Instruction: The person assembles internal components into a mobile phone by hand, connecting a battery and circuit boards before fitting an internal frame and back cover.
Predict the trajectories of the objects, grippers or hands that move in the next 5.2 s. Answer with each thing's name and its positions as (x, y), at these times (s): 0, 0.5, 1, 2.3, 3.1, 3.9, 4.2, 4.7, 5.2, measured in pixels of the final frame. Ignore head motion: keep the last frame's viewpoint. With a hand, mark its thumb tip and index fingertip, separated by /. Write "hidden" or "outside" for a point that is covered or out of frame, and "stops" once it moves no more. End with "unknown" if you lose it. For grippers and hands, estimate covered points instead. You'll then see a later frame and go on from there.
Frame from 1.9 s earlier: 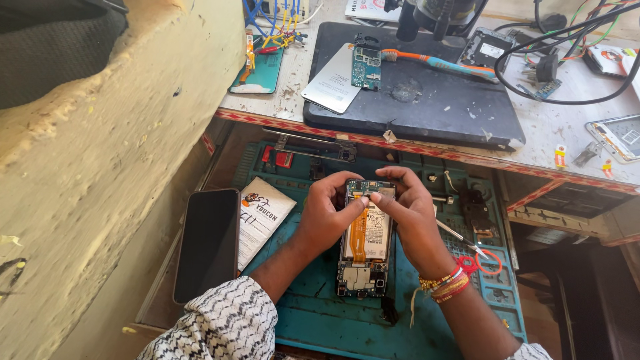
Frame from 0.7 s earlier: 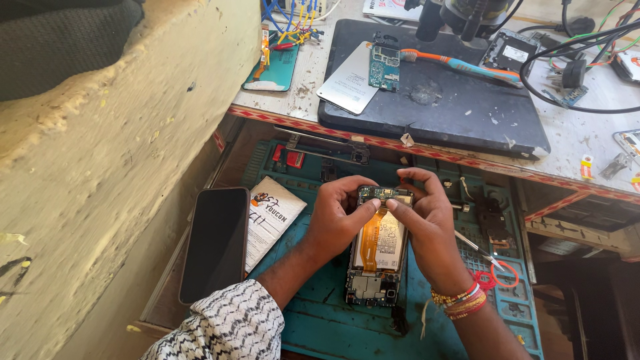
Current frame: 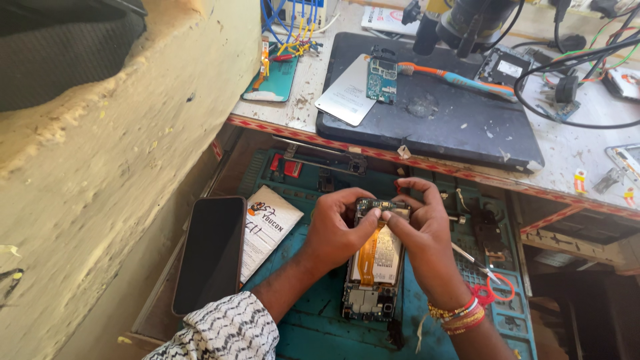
left hand: (378, 214)/(378, 208) (373, 216)/(378, 210) (374, 222)/(379, 212) (380, 235)/(383, 215) (378, 225)/(382, 219) (379, 228)/(381, 222) (377, 239)/(382, 221) (387, 232)/(385, 217) (388, 237)/(386, 216)
right hand: (387, 215)/(400, 182) (389, 219)/(405, 181) (386, 226)/(399, 182) (389, 222)/(404, 180) (388, 223)/(409, 177) (388, 225)/(412, 178) (389, 223)/(415, 178) (405, 216)/(419, 176) (394, 225)/(415, 177)

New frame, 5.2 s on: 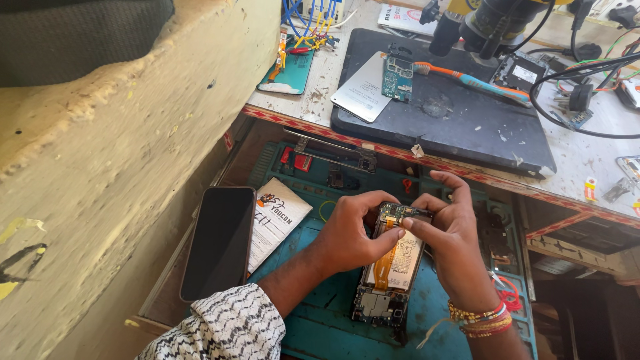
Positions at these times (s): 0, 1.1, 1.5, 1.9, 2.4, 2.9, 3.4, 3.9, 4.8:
opened smartphone with exposed battery and orange flex cable: (391, 264) (389, 267) (388, 268) (390, 268) (395, 262) (397, 257) (371, 220) (380, 241) (364, 244)
left hand: (402, 232)/(400, 212) (400, 231)/(395, 215) (399, 232)/(393, 215) (400, 233)/(395, 217) (396, 228)/(401, 204) (382, 207)/(388, 227) (367, 194)/(354, 181) (385, 215)/(364, 187) (362, 199)/(420, 188)
right hand: (407, 221)/(431, 175) (403, 220)/(427, 177) (403, 220)/(424, 183) (404, 221)/(423, 182) (413, 232)/(447, 166) (401, 270)/(414, 256) (426, 256)/(437, 246) (388, 247)/(392, 240) (443, 228)/(435, 230)

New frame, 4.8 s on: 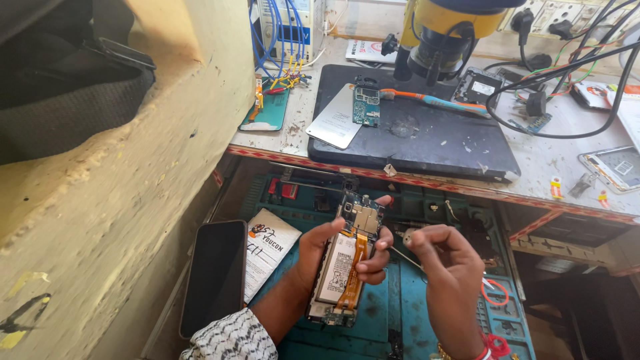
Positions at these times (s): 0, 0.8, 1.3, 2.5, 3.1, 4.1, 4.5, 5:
opened smartphone with exposed battery and orange flex cable: (346, 260) (352, 272) (357, 278) (356, 282) (357, 281) (342, 260) (355, 252) (353, 266)
left hand: (337, 219)/(392, 202) (344, 208)/(390, 255) (351, 214)/(394, 258) (361, 219)/(384, 268) (357, 217)/(389, 260) (339, 200)/(344, 203) (359, 215)/(348, 203) (370, 236)/(372, 202)
right hand: (419, 236)/(413, 239) (374, 260)/(390, 220) (372, 259)/(381, 228) (374, 260)/(377, 232) (375, 258)/(378, 230) (366, 263)/(374, 248) (365, 271)/(364, 255) (380, 259)/(370, 261)

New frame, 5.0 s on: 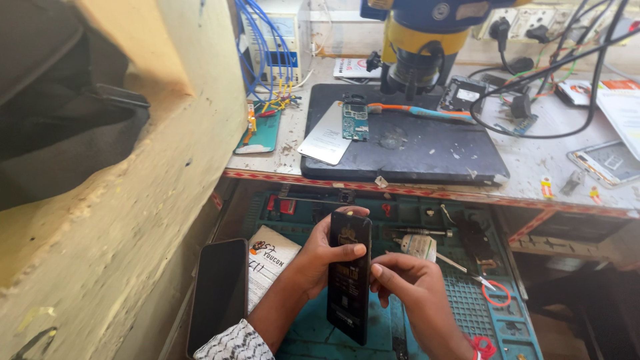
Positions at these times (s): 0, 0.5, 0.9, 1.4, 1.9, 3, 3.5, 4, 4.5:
opened smartphone with exposed battery and orange flex cable: (349, 277) (361, 275) stops
left hand: (362, 247)/(364, 213) (381, 260)/(373, 235) (384, 264)/(375, 237) (379, 265)/(370, 244) (377, 264)/(368, 241) (380, 264)/(370, 240) (385, 271)/(374, 251) (387, 272)/(377, 252) (384, 267)/(373, 244)
right hand: (376, 268)/(366, 271) (388, 250)/(397, 226) (392, 243)/(398, 223) (425, 207)/(423, 207) (400, 225)/(398, 221) (405, 227)/(408, 209) (409, 223)/(387, 240) (413, 216)/(394, 232) (410, 218)/(386, 224)

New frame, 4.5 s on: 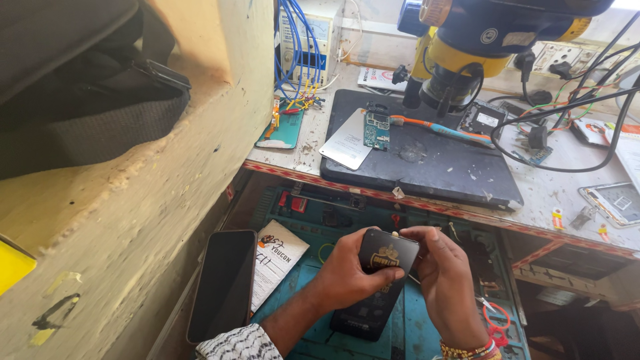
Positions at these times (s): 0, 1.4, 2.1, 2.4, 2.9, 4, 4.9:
opened smartphone with exposed battery and orange flex cable: (375, 284) (364, 278) (362, 274) stops
left hand: (403, 275)/(393, 252) (371, 256)/(375, 242) (374, 256)/(373, 241) (373, 256)/(373, 242) (372, 255)/(370, 242) stops
right hand: (432, 231)/(405, 234) (389, 274)/(382, 281) stops

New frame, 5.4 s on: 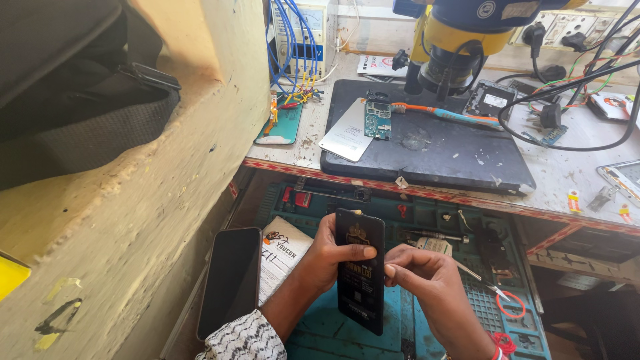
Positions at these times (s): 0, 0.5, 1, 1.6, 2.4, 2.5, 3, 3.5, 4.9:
opened smartphone with exposed battery and orange flex cable: (360, 271) (360, 272) (359, 271) (360, 271) (383, 248) (382, 249) (367, 268) (388, 262) (373, 278)
left hand: (371, 250)/(366, 235) (371, 251)/(365, 234) (371, 251)/(366, 234) (371, 251)/(365, 234) (370, 222)/(365, 210) (375, 227)/(369, 216) (368, 223)/(384, 253) (380, 226)/(379, 217) (366, 224)/(412, 267)

